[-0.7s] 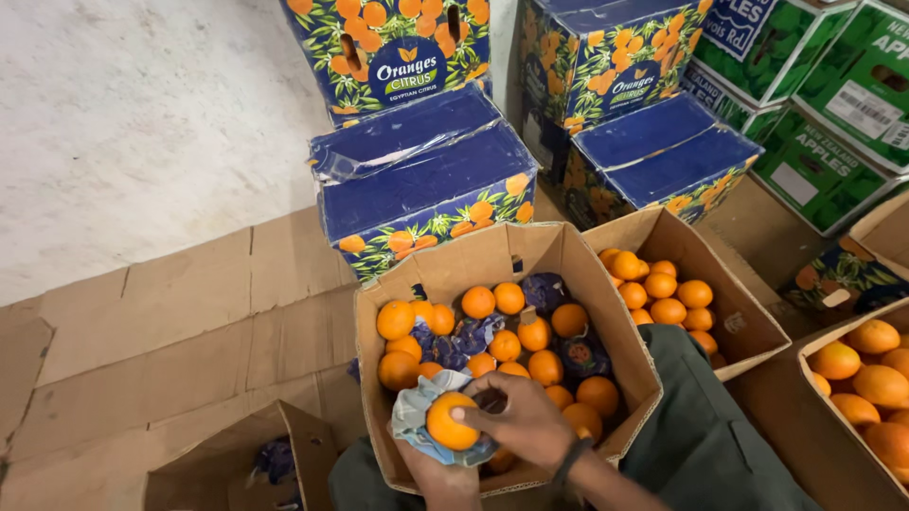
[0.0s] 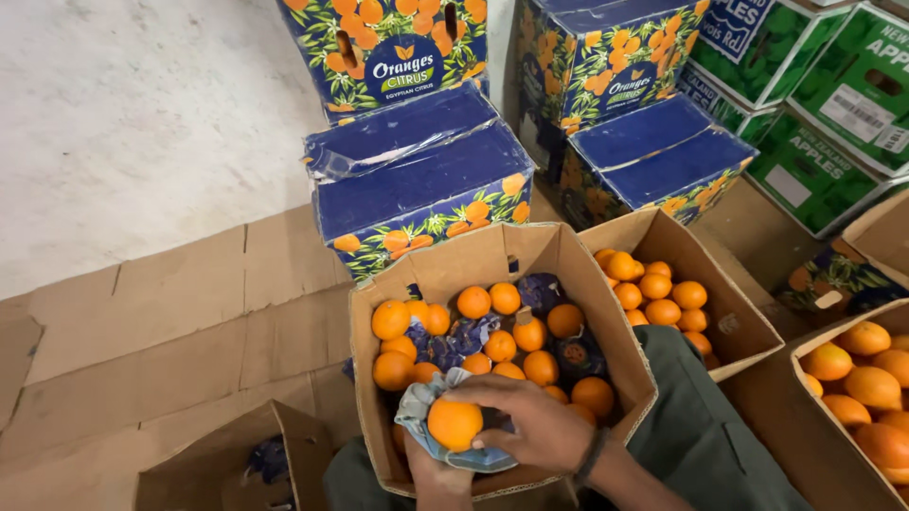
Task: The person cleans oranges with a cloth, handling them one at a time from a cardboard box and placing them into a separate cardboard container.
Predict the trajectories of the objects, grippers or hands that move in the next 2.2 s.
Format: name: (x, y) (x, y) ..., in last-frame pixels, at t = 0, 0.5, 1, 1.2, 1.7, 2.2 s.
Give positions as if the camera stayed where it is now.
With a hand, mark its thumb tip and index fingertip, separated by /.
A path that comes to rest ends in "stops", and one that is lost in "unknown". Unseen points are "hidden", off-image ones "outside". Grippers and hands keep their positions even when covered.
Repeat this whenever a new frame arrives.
left hand: (434, 403)/(431, 396) (410, 398)/(432, 381) (407, 399)/(434, 384) (403, 397)/(422, 377) (407, 403)/(431, 389) (400, 411)/(423, 394)
right hand: (482, 446)/(447, 396) (468, 410)/(460, 398) (474, 385)/(464, 414) (459, 411)/(472, 395) (460, 413)/(460, 400) (453, 421)/(448, 406)

